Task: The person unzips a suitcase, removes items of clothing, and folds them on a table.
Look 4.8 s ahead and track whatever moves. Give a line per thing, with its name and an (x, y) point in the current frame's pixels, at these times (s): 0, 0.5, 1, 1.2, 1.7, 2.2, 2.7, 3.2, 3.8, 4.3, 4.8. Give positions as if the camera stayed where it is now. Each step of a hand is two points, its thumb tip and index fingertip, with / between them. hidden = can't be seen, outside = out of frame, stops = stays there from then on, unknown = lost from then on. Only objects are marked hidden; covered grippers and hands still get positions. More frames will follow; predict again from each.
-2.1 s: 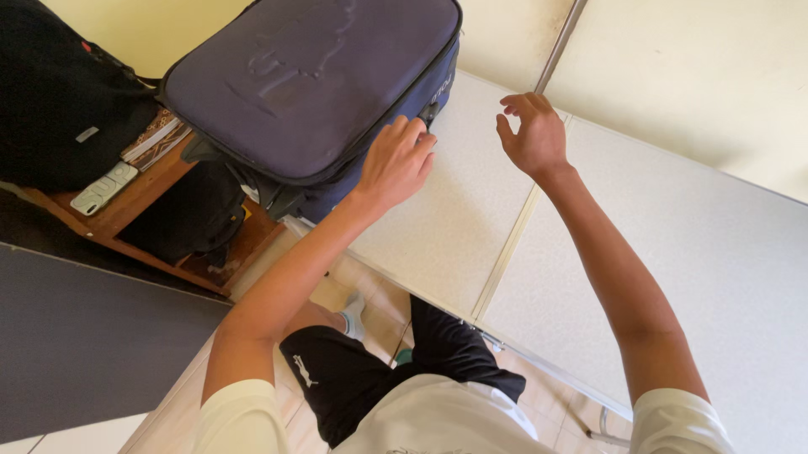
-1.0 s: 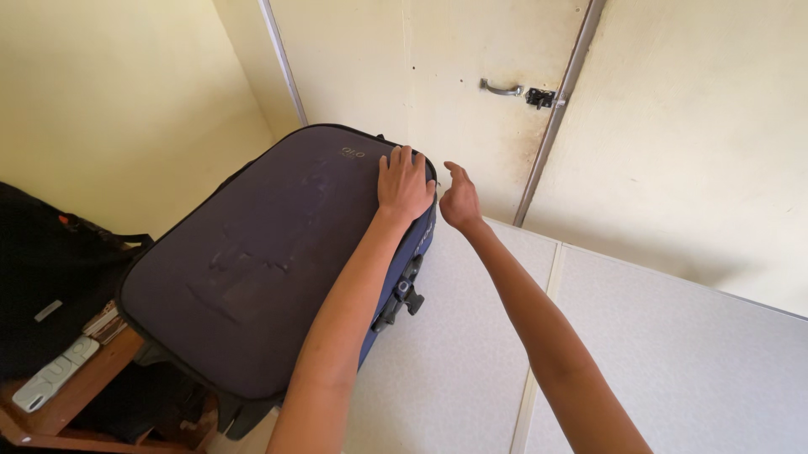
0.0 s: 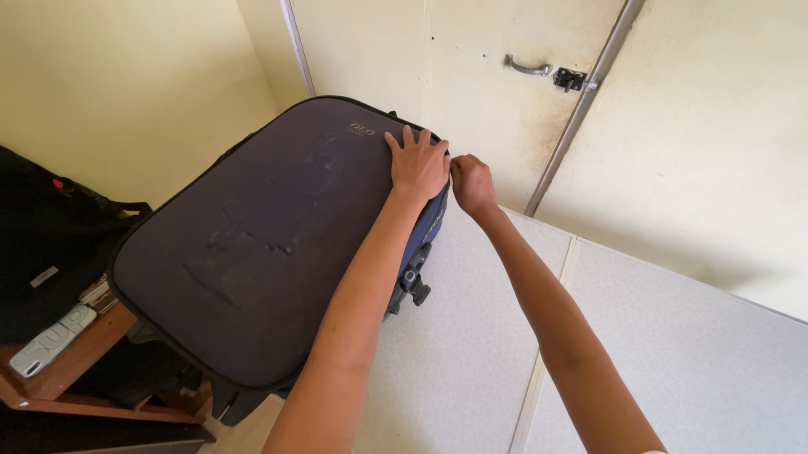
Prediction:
navy blue suitcase: (284, 246) (286, 246) (292, 245) (294, 246) (295, 256) (292, 265) (297, 275) (294, 284) (286, 306) (281, 324) (282, 332)
left hand: (447, 157)/(442, 145) (450, 173)/(448, 175) (447, 190)/(443, 191) (445, 196)/(443, 196) (439, 213)/(436, 213) (417, 236)/(414, 237) (397, 258)/(396, 260) (376, 285)/(372, 284) (341, 338)/(338, 331) (307, 380)/(305, 368) (276, 410)/(272, 400)
right hand: (453, 163)/(453, 165) (464, 180)/(463, 182) (463, 195)/(458, 192) (462, 200)/(456, 195) (453, 219)/(448, 219) (431, 242)/(429, 240) (413, 268)/(410, 265) (390, 293)/(385, 289) (351, 336)/(349, 331) (319, 365)/(317, 361) (285, 389)/(283, 380)

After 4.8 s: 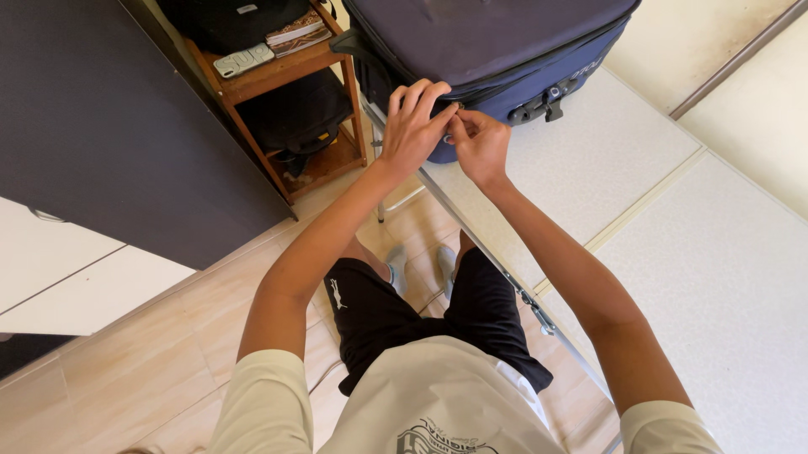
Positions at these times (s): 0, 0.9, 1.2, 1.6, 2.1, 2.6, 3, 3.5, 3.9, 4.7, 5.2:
navy blue suitcase: (486, 50) (480, 29) (470, 18) (465, 10) (473, 5) (481, 4) (485, 17) (492, 28) (493, 30) (479, 16) (471, 15)
left hand: (449, 118)/(453, 104) (424, 109)/(419, 105) (406, 102)/(400, 100) (380, 82)/(375, 81) (365, 61)/(357, 61) (344, 36)/(337, 41) (327, 5)/(321, 10) outside/(331, 0) (339, 3)/outside outside (433, 45)/(428, 11)
right hand: (453, 115)/(450, 113) (431, 104)/(412, 80) (426, 101)/(407, 88) (400, 71)/(394, 63) (368, 1)/outside outside outside outside outside outside (438, 23)/outside

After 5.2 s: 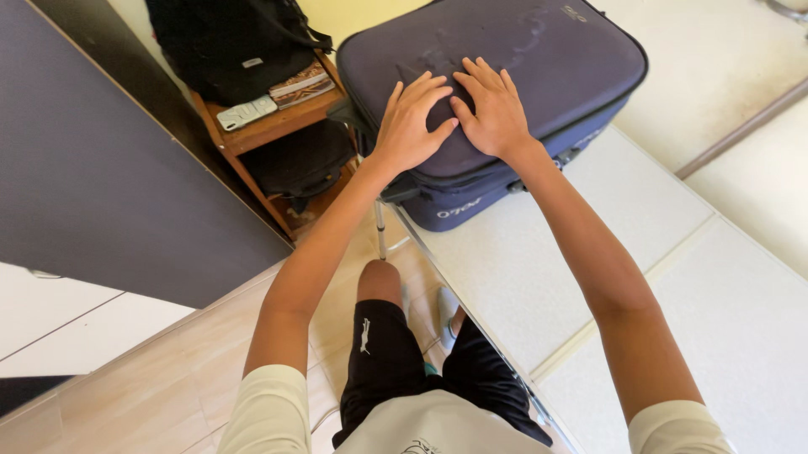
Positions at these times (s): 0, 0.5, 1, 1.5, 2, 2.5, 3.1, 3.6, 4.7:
navy blue suitcase: (490, 95) (495, 107) (494, 108) (500, 102) (499, 99) (499, 92) (501, 87) (489, 71) (467, 68)
left hand: (451, 123)/(447, 91) (498, 185)/(496, 133) (499, 175)/(501, 138) (500, 165)/(500, 130) (471, 137)/(466, 88) (462, 101)/(449, 67) (409, 48)/outside (342, 31)/(330, 11) (325, 25)/outside
right hand: (456, 101)/(458, 75) (515, 139)/(517, 112) (528, 170)/(530, 126) (530, 157)/(531, 119) (539, 77)/(539, 62) (522, 44)/(525, 33) (504, 12)/outside outside (401, 35)/(408, 5)

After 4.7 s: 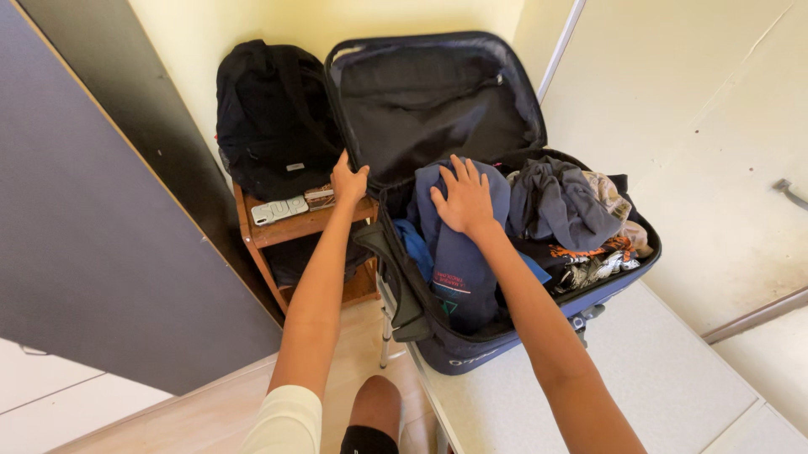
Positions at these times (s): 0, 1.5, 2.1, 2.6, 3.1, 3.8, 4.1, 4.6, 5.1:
navy blue suitcase: (492, 227) (494, 252) stops
dark gray garment: (562, 204) (562, 204) (562, 204) (562, 204) (577, 206) (613, 227) (666, 252) (666, 419) (620, 429)
left hand: (365, 169)/(349, 146) (446, 164)/(438, 151) (473, 192)/(465, 172) (542, 217)/(541, 195) (554, 250)/(567, 221) (566, 255)/(558, 191) (579, 261)/(579, 201) (555, 289)/(587, 267) (583, 296)/(598, 290)
right hand: (433, 191)/(443, 167) (442, 196)/(456, 168) (495, 228)/(495, 215) (567, 239)/(580, 215) (570, 252)/(612, 216) (644, 249)/(663, 226) (715, 252)/(732, 227) (695, 371)/(660, 337) (559, 358)/(609, 332)

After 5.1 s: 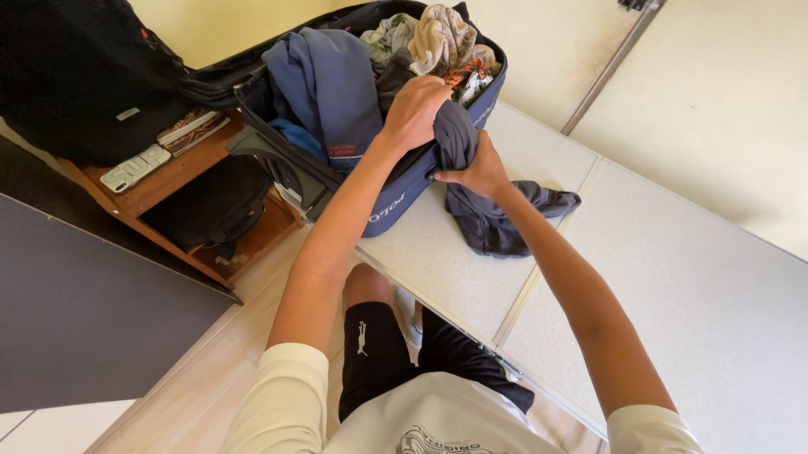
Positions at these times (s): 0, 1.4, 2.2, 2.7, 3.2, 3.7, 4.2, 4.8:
dark gray garment: (486, 195) (559, 211) (679, 290) (744, 331) (730, 333) (754, 342) outside outside
left hand: (437, 110)/(445, 98) (491, 161)/(510, 153) (657, 285)/(665, 264) (730, 345)/(740, 324) (734, 301)/(753, 300) (726, 322)/(756, 326) (763, 340)/(783, 336) (774, 339)/(787, 332)
right hand: (439, 176)/(470, 137) (580, 243)/(599, 212) (741, 331)/(765, 323) outside (714, 333)/(756, 325) (731, 363)/(745, 353) outside outside

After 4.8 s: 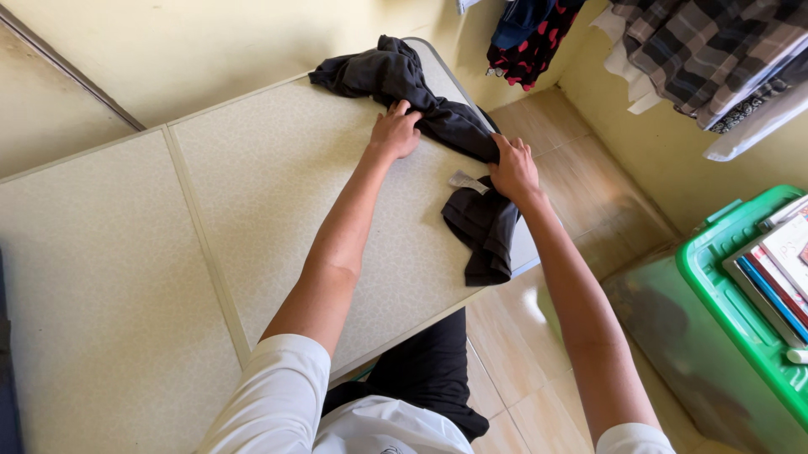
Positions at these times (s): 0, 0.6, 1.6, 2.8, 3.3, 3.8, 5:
dark gray garment: (461, 132) (457, 125) (460, 112) (475, 120) (470, 135) stops
left hand: (416, 131)/(419, 115) (405, 114)/(406, 101) (403, 28)/(383, 27) (459, 94)/(442, 67) (445, 105)/(430, 84) (444, 101)/(427, 79) (452, 119)/(437, 87)
right hand: (492, 168)/(494, 131) (505, 171)/(488, 134) (492, 153)/(498, 134) (498, 178)/(544, 133) (546, 203)/(529, 163) (536, 256)/(523, 188) (485, 181)/(503, 147)

